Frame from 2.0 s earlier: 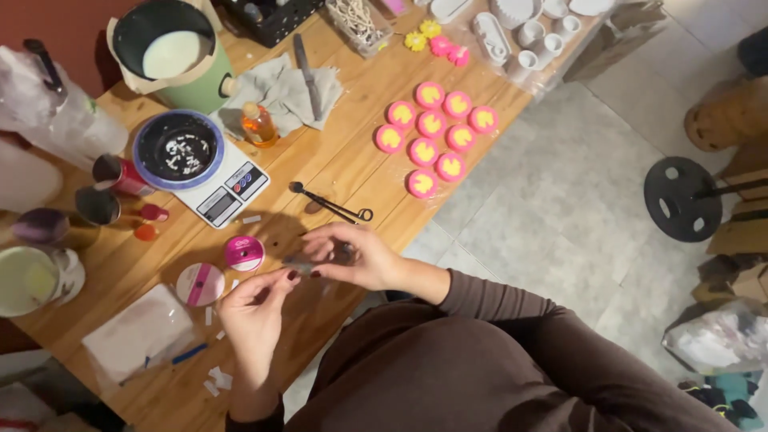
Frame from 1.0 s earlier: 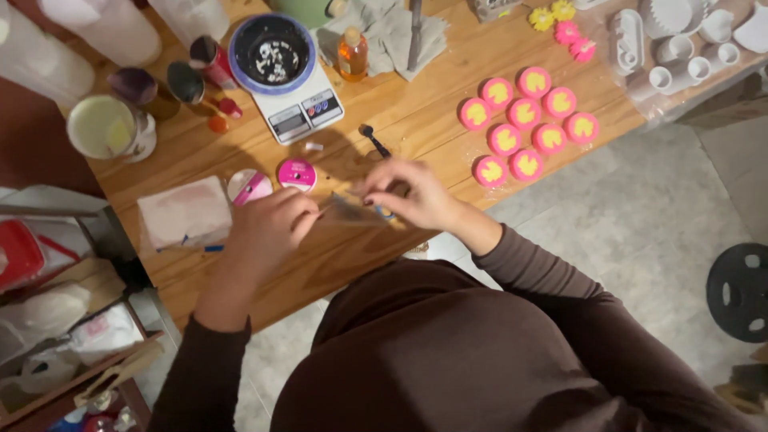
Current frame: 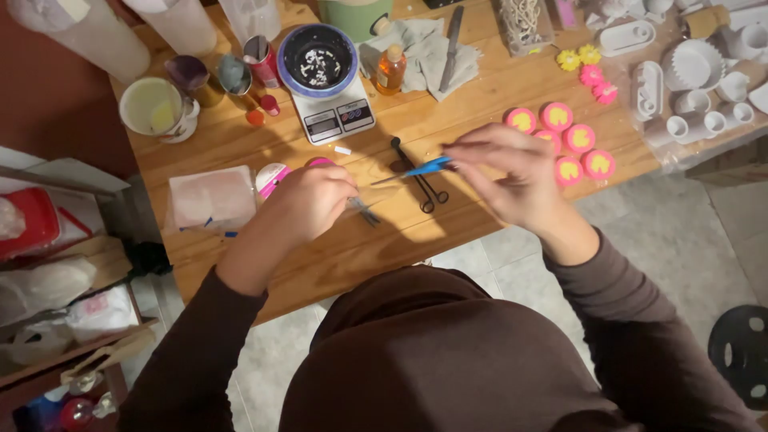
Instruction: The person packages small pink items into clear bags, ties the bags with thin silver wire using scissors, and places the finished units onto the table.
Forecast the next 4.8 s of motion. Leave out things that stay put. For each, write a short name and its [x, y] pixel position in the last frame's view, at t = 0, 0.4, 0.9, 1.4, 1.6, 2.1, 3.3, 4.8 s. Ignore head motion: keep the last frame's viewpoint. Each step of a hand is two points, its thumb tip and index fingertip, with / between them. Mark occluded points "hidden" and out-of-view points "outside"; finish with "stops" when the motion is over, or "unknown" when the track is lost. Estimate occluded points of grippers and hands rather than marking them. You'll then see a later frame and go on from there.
blue-handled scissors: [419, 170] [376, 186] [335, 196] [363, 201] [365, 205] [374, 205] [401, 191] [412, 189]
small clear plastic bag: [366, 196] [364, 211] [325, 220] [327, 213] [330, 221] [352, 217] [347, 217] [395, 213]
left hand: [345, 202]/[352, 197] [354, 205]/[355, 201] [327, 186]/[315, 157] [315, 187]/[330, 179] [327, 199]/[335, 181] [348, 201]/[352, 183] [325, 224]/[326, 221] [369, 211]/[371, 205]
right hand: [460, 156]/[455, 142] [393, 179]/[383, 169] [346, 180]/[342, 168] [363, 183]/[355, 178] [370, 190]/[359, 185] [380, 194]/[368, 189] [423, 193]/[422, 183] [595, 142]/[610, 141]

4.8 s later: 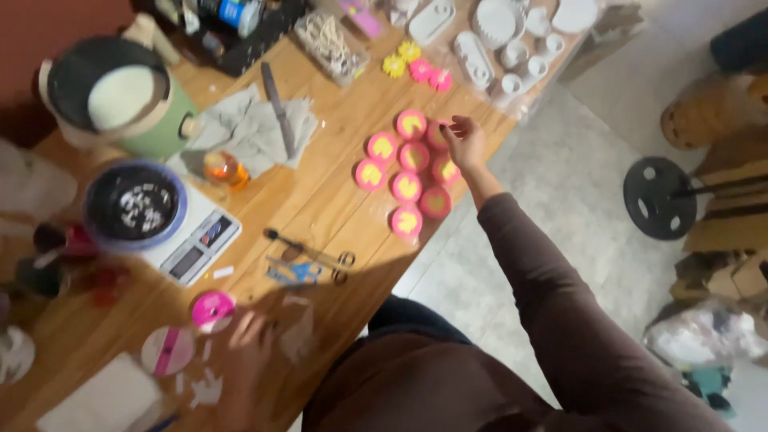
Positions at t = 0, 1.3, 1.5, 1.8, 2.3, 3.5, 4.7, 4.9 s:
small clear plastic bag: [296, 330] [296, 330] [296, 330] [272, 355] [258, 396] [288, 356] [300, 351] [300, 351]
pink flower-shaped candle: [439, 79] [372, 200] [307, 286] [214, 412] outside [297, 377] [313, 359] [313, 359]
black metal wick trimmer: [311, 253] [311, 253] [311, 253] [311, 253] [311, 253] [311, 253] [326, 255] [328, 313]
left hand: [269, 326]/[267, 318] [257, 361]/[259, 352] [254, 391]/[255, 383] outside/[238, 429] outside outside [247, 341]/[250, 332] [248, 351]/[252, 327]
right hand: [441, 127]/[453, 117] [391, 212]/[374, 171] [335, 287]/[305, 255] [254, 390]/[235, 378] outside/[204, 430] [300, 351]/[299, 344] [364, 266]/[363, 258] [357, 308]/[356, 309]

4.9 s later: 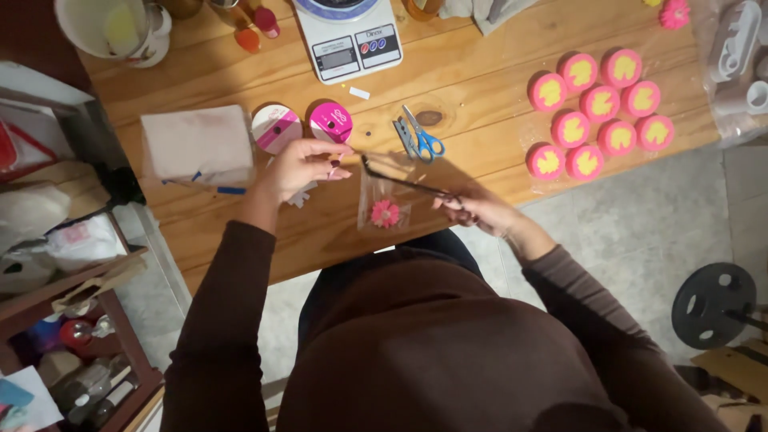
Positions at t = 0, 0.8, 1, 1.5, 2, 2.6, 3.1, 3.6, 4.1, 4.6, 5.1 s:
black metal wick trimmer: [414, 186] [455, 145] [453, 131] [453, 125] stops
thin pink ribbon piece: [332, 169] [313, 175] [322, 167] [363, 142] [460, 95] stops
gray clothespin: [404, 138] [404, 138] [404, 138] [404, 138] [404, 138] [404, 138] [404, 138] [404, 138] [397, 130] [388, 188] [377, 183]
left hand: [331, 165]/[347, 149] [312, 165]/[318, 122] [313, 162]/[313, 115] [324, 114]/[307, 60] [363, 178]/[348, 175] [375, 188]/[375, 183] [373, 189]/[379, 184] [374, 193]/[373, 181] [368, 190]/[375, 176] [382, 196]/[390, 170] [369, 192]/[377, 163]
right hand: [448, 197]/[441, 200] [459, 184]/[459, 173] [470, 169]/[473, 152] [398, 179]/[388, 168] [459, 136]/[467, 129] [397, 188]/[394, 187] [393, 183]/[396, 179] [388, 185]/[385, 183] [408, 148]/[417, 139] [409, 189]/[405, 189] [449, 150]/[452, 146]

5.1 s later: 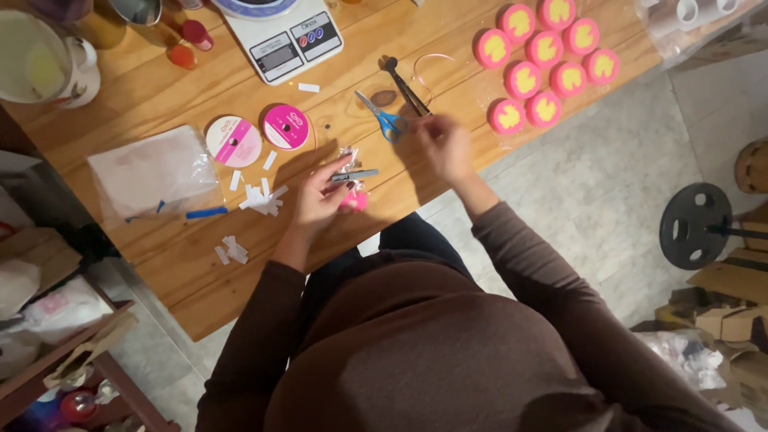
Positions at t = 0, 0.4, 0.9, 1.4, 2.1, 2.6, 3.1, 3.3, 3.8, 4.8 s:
small clear plastic bag: [352, 181] [358, 184] [367, 186] [358, 180] [364, 185] [367, 191] [365, 185] [366, 184] [369, 196] [368, 185]
pink flower-shaped candle: [354, 199] [361, 202] [373, 202] [360, 196] [367, 201] [367, 203] [367, 199] stops
thin pink ribbon piece: [416, 71] [418, 73] [367, 149] [372, 176] [364, 177] [365, 182] [370, 181] [370, 180] [367, 193] [367, 180]
gray clothespin: [354, 175] [359, 181] [369, 186] [363, 166] [365, 174] [372, 170] [374, 170] [368, 171] [374, 163] [377, 170]
left hand: [347, 186]/[350, 155] [352, 190]/[332, 143] [356, 196]/[363, 185] [347, 177]/[334, 169] [351, 190]/[347, 185] [366, 178]/[363, 171] [354, 168]/[351, 153] [350, 166]/[347, 143] [364, 187]/[362, 184] [361, 178]/[364, 170]
right hand: [418, 128]/[420, 125] [438, 99]/[441, 102] [378, 187]/[371, 184] [395, 178]/[389, 176] [385, 177]/[383, 171] [379, 169]/[369, 155] [384, 189]/[387, 187] [383, 195]/[384, 188] [370, 189]/[368, 189] [367, 183]/[367, 180]

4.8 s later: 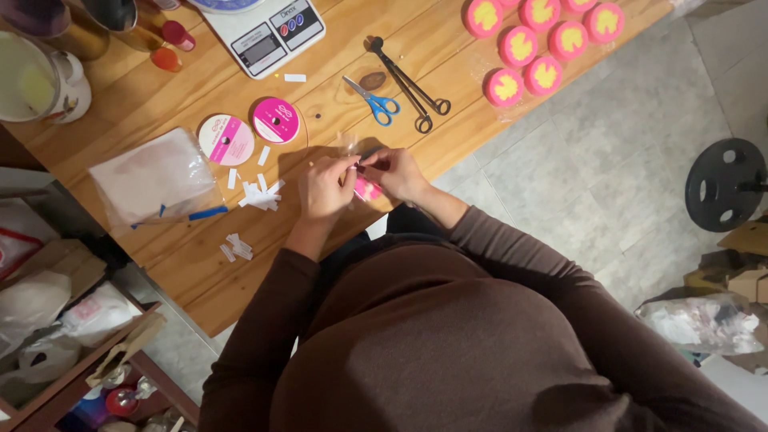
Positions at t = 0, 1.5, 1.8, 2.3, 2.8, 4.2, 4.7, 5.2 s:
small clear plastic bag: [361, 173] [361, 166] [358, 153] [350, 156] [351, 160] [344, 167] [349, 166] [337, 164]
pink flower-shaped candle: [367, 187] [364, 179] [361, 172] [338, 155] [355, 175] [344, 181] [349, 182] [336, 176]
gray clothespin: [366, 157] [365, 159] [367, 150] [360, 150] [349, 144] [346, 156] [348, 154] [355, 156]
left hand: [353, 166]/[356, 158] [326, 176]/[334, 178] [334, 157]/[354, 149] [363, 179]/[364, 175] [343, 164]/[343, 150] [312, 167]/[314, 165] [346, 163]/[338, 161] [324, 164]/[320, 158]
right hand: [361, 171]/[361, 168] [397, 155]/[398, 153] [396, 161]/[395, 160] [368, 160]/[367, 161] [362, 160]/[361, 154] [378, 158]/[379, 156] [373, 164]/[372, 155] [377, 158]/[374, 153]

